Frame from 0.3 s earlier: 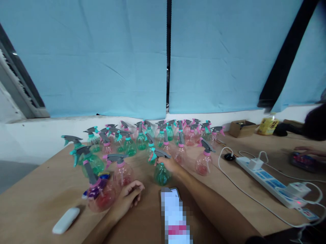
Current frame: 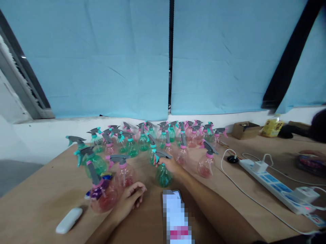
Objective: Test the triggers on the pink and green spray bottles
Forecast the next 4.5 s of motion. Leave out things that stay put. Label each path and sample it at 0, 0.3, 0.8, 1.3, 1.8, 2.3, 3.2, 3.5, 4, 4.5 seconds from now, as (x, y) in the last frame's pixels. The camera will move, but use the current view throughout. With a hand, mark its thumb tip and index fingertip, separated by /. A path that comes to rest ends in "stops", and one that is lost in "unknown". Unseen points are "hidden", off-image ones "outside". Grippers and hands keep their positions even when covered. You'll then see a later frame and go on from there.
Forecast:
green spray bottle with grey head: (163, 172) (159, 170) (146, 166) (143, 164) (139, 160) stops
green spray bottle with grey head: (153, 151) (153, 151) (153, 151) (153, 151) (153, 151) (153, 151) (156, 160) (165, 169) stops
right hand: (158, 161)/(154, 161) (155, 160)/(150, 160) (145, 155)/(145, 148) (141, 152)/(142, 146) (142, 159)/(142, 152) (144, 160)/(143, 154) (154, 155)/(155, 153) (162, 158)/(160, 155) (162, 162)/(157, 161) (161, 161)/(156, 159)

